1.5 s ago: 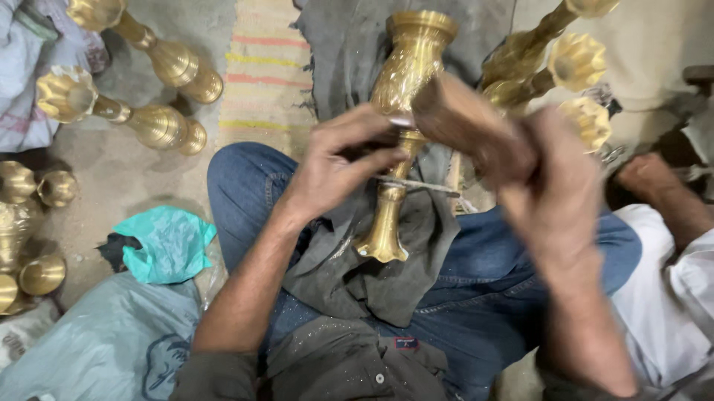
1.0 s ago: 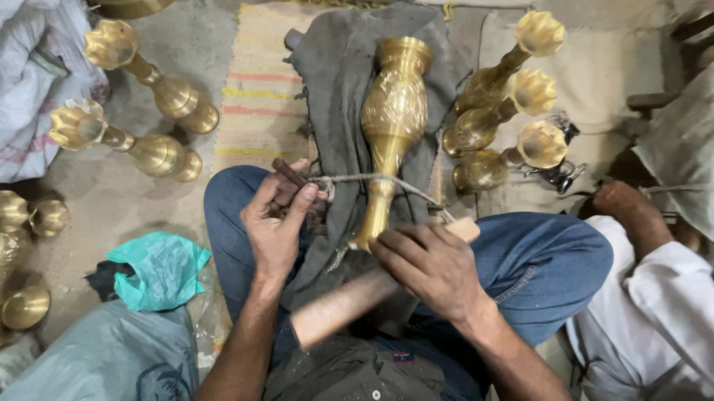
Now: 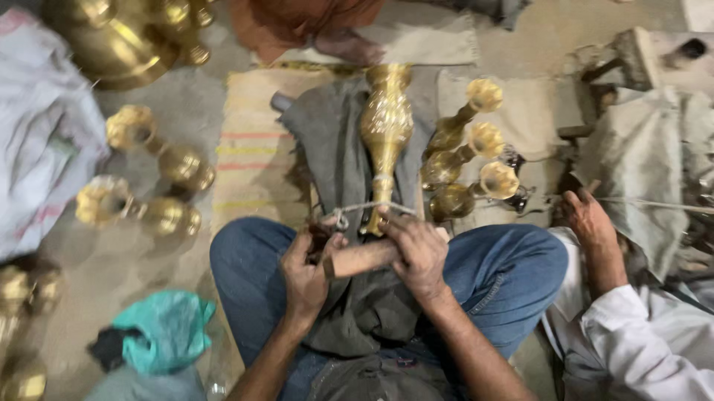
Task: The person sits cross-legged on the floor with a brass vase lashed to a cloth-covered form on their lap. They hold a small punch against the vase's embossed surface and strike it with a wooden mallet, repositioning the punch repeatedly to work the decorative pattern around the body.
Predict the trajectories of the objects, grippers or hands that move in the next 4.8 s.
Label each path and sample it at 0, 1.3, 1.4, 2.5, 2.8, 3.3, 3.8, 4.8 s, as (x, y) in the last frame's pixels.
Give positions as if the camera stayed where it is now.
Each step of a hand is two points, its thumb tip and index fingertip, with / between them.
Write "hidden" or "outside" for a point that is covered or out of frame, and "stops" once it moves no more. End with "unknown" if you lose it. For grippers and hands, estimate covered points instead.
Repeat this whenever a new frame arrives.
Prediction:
engraved brass vase: (385, 139) (420, 130) (417, 134) (434, 150) (421, 154) (423, 143) (416, 149) (416, 149)
wooden mallet: (385, 254) (425, 246) (419, 252) (434, 267) (435, 268) (454, 267) (505, 225) (532, 155)
small dark metal punch: (316, 245) (394, 206) (379, 213) hidden hidden hidden (444, 118) (466, 143)
left hand: (337, 238)/(333, 225) (399, 194)/(400, 176) (387, 207)/(382, 189) (428, 269)/(419, 290) (434, 281)/(426, 298) (412, 338)/(409, 325) (451, 135)/(446, 121) (468, 156)/(470, 132)
right hand: (392, 245)/(385, 222) (429, 237)/(424, 213) (425, 240)/(419, 222) (435, 257)/(437, 236) (441, 264)/(439, 242) (441, 249)/(445, 229) (476, 218)/(484, 213) (531, 169)/(548, 147)

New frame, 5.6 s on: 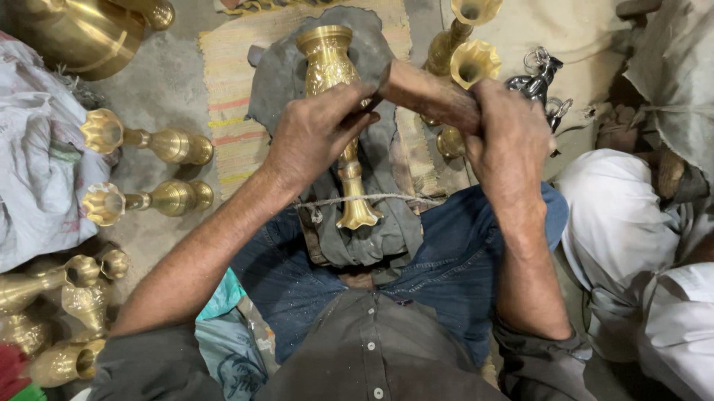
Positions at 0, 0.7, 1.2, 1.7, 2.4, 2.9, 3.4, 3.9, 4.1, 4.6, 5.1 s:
wooden mallet: (457, 106) (457, 97) (462, 80) (450, 94) (447, 77) (435, 91) (429, 84) (419, 72) (418, 71) (420, 85) (394, 73)
small dark metal punch: (366, 107) (371, 102) (365, 101) (360, 106) (351, 105) (344, 111) (342, 107) (340, 107) (334, 108) (325, 112) (325, 111)
left hand: (374, 120)/(372, 90) (370, 120)/(369, 89) (366, 122)/(363, 90) (362, 126)/(359, 96) (353, 128)/(353, 94) (351, 126)/(349, 95) (347, 129)/(345, 99) (342, 129)/(343, 103) (340, 129)/(337, 104) (335, 133)/(331, 105) (330, 133)/(327, 107)
right hand: (466, 123)/(477, 95) (459, 113)/(475, 83) (457, 114)/(479, 86) (467, 114)/(468, 82) (448, 95)/(465, 77) (450, 106)/(454, 83) (443, 95)/(447, 77) (437, 96)/(441, 70) (431, 96)/(437, 67) (431, 80)/(429, 72) (396, 83)/(413, 66)

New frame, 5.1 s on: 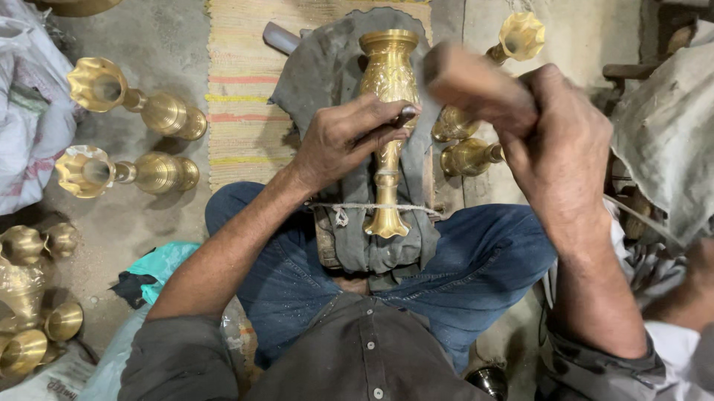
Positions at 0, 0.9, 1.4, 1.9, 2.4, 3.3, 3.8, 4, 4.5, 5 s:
wooden mallet: (500, 98) (502, 106) (502, 101) (477, 93) (489, 97) (478, 133) (504, 126) (515, 124) stops
small dark metal punch: (402, 117) (382, 124) (376, 124) (371, 124) (382, 131) (402, 143) (437, 142) (439, 137) (434, 139) (432, 138)
left hand: (400, 140)/(406, 113) (388, 141)/(393, 116) (383, 144)/(385, 123) (379, 143)/(379, 123) (373, 144)/(372, 127) (413, 162)/(407, 133) (441, 162)/(437, 132) (440, 159)/(435, 128) (434, 161)/(433, 132) (432, 163)/(428, 137)
right hand: (497, 107)/(526, 96) (506, 110)/(515, 93) (509, 102)/(514, 83) (485, 93)/(499, 78) (482, 86)/(486, 77) (473, 161)/(492, 132) (507, 151)/(526, 123) (517, 149)/(538, 117) (511, 150)/(535, 121) (512, 148)/(532, 118)

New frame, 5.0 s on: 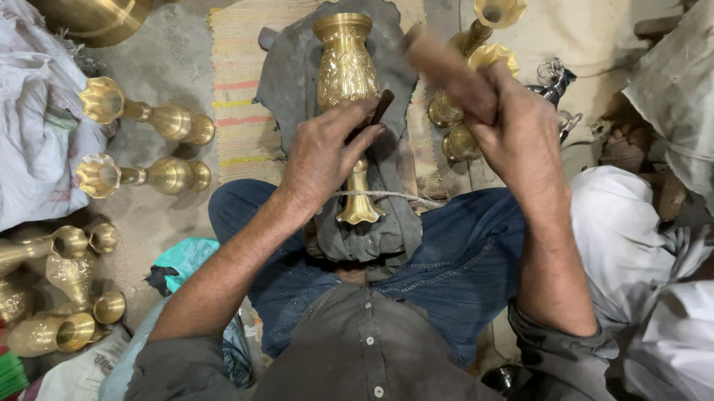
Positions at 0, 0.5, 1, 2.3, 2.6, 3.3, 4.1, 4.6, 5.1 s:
wooden mallet: (466, 87) (460, 105) (461, 84) (441, 90) (436, 90) (428, 86) (402, 72) (411, 77) (386, 65)
small dark metal punch: (378, 110) (377, 113) (373, 110) (358, 111) (356, 111) (343, 111) (336, 112) (328, 119) (321, 115)
left hand: (381, 137)/(374, 111) (379, 136)/(372, 108) (375, 136)/(370, 105) (360, 136)/(355, 108) (356, 138)/(353, 110) (348, 141)/(348, 112) (341, 140)/(336, 114) (336, 141)/(334, 113) (329, 141)/(327, 117)
right hand: (468, 113)/(484, 77) (466, 119)/(472, 97) (464, 112)/(478, 78) (458, 113)/(458, 82) (450, 102)/(456, 75) (427, 97)/(437, 72) (417, 94)/(415, 58) (415, 83)/(405, 62) (390, 82)/(395, 45)

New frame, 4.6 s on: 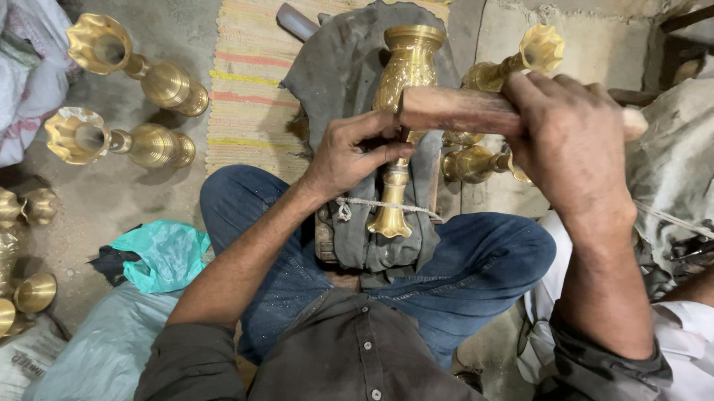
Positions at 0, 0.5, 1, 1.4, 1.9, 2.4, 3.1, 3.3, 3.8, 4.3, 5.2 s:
wooden mallet: (515, 116) (496, 98) (495, 109) (449, 60) (469, 73) (502, 119) (523, 142) (522, 139) (533, 123) (524, 128) (511, 130)
small dark metal punch: (402, 131) (396, 126) (388, 130) (340, 111) (307, 139) (436, 134) (439, 136) (443, 135) (441, 133) (438, 133) (425, 136)
left hand: (406, 155)/(409, 127) (399, 154)/(400, 129) (395, 156)/(396, 137) (350, 124)/(349, 108) (327, 149)/(322, 128) (438, 159)/(433, 130) (440, 159)/(438, 132) (441, 160)/(439, 130) (438, 160)/(435, 131) (434, 160)/(430, 128) (424, 160)/(421, 130)
right hand: (513, 121)/(519, 101) (493, 115)/(515, 84) (488, 118)/(496, 85) (425, 104)/(460, 15) (409, 122)/outside (484, 149)/(516, 107) (521, 149)/(539, 133) (522, 149)/(541, 135) (526, 143)/(550, 125) (512, 156)/(533, 109) (512, 139)/(531, 122)

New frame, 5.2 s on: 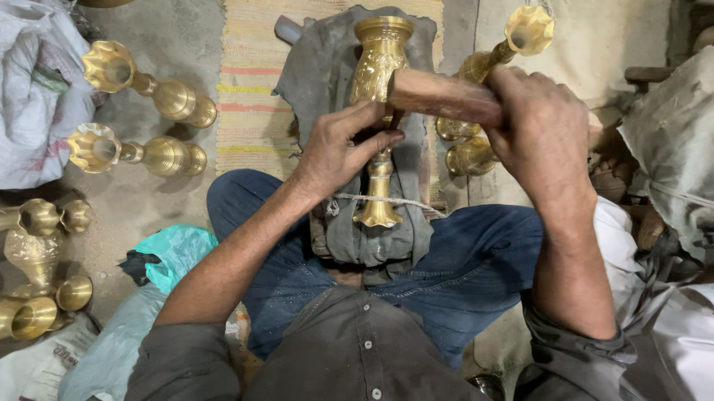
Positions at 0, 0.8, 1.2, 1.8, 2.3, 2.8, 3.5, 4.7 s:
wooden mallet: (482, 106) (483, 102) (474, 100) (460, 77) (465, 88) (450, 81) (417, 72) (449, 75)
small dark metal punch: (396, 119) (387, 120) (381, 119) (371, 117) (363, 125) (357, 123) (337, 123) (393, 89)
left hand: (396, 143)/(393, 114) (387, 143)/(388, 118) (382, 141)/(384, 116) (376, 144)/(376, 127) (370, 143)/(372, 123) (367, 146)/(366, 130) (342, 127)/(344, 115) (404, 115)/(395, 84)
right hand: (486, 115)/(500, 95) (478, 102)/(492, 90) (467, 101)/(479, 80) (456, 96)/(470, 65) (458, 86)/(458, 63) (441, 85)/(453, 63) (412, 89)/(427, 40) (395, 102)/outside

